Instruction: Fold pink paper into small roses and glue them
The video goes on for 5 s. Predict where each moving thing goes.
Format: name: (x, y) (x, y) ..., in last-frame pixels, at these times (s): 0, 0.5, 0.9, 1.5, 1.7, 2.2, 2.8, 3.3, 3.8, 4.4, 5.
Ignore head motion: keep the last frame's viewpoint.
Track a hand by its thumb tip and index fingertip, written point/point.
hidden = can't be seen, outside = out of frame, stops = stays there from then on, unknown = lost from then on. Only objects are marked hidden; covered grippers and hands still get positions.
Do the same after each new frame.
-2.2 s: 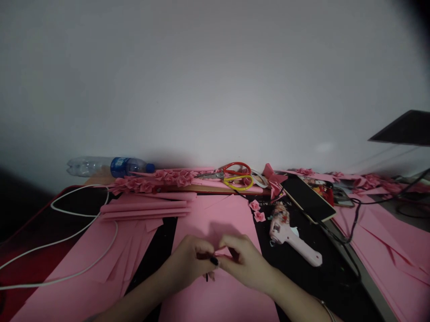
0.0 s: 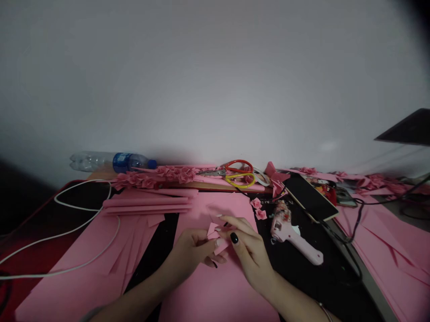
small folded pink paper: (217, 238) (217, 238) (222, 250) (222, 253) (222, 252) (215, 241) (226, 256) (223, 236) (217, 236) (214, 238) (214, 238)
left hand: (226, 240)/(225, 249) (225, 240)/(225, 250) (228, 256)/(233, 268) (227, 257)/(230, 272) (227, 256)/(227, 272) (218, 250)/(211, 260) (213, 283)/(225, 271) (217, 237)/(217, 227) (220, 234)/(227, 237) (219, 229)/(225, 235) (217, 226)/(218, 240)
right hand: (233, 235)/(217, 234) (233, 240)/(217, 241) (223, 238)/(230, 250) (221, 242)/(233, 262) (221, 242)/(233, 262) (226, 246)/(230, 257) (216, 275)/(232, 265) (225, 237)/(225, 248) (229, 231)/(224, 230) (229, 238)/(217, 230) (225, 243)/(214, 231)

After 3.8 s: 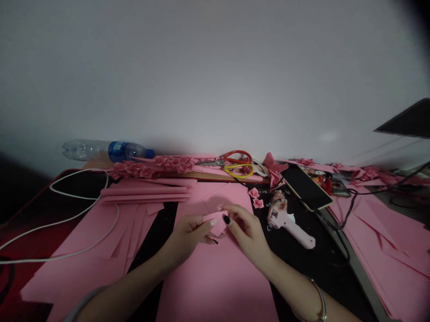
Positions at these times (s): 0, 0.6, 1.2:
left hand: (219, 221)/(225, 224) (218, 217)/(223, 222) (216, 214)/(216, 227)
right hand: (227, 218)/(223, 217) (227, 225)/(216, 217) (223, 229)/(212, 218)

